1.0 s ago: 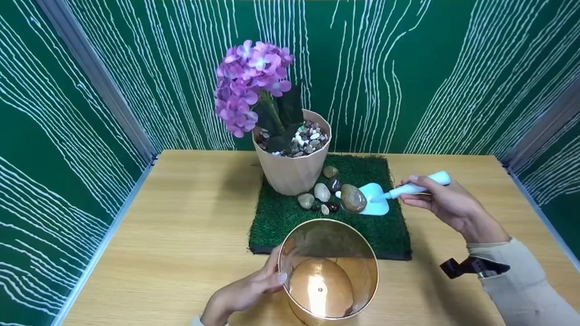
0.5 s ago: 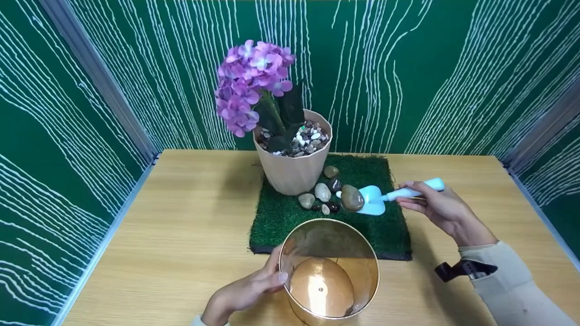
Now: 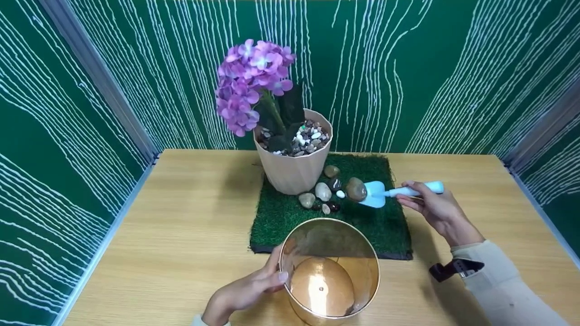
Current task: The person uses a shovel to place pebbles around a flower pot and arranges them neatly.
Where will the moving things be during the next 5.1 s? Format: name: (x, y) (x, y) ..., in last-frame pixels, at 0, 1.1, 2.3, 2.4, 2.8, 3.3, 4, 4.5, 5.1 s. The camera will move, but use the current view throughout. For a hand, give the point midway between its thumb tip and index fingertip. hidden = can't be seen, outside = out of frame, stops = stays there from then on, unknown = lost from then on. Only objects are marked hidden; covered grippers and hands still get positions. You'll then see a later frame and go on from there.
small light blue shovel: (396, 192) (388, 191) (399, 186) (401, 187) (413, 191) (420, 201) (432, 205) (437, 213) (437, 214)
right hand: (417, 181) (406, 183) (420, 180) (422, 181) (432, 187) (433, 203) (442, 213) (447, 222) (447, 226)

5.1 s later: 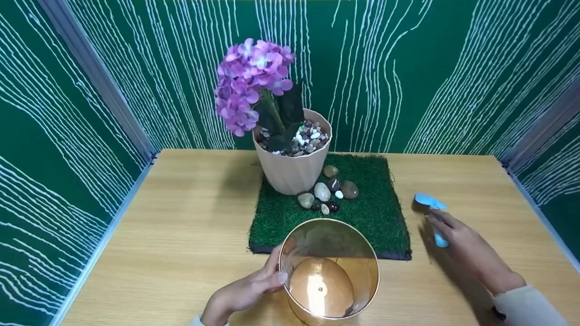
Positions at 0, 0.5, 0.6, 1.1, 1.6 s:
right hand: (446, 226) (443, 231) (445, 229) (439, 235) (437, 239)

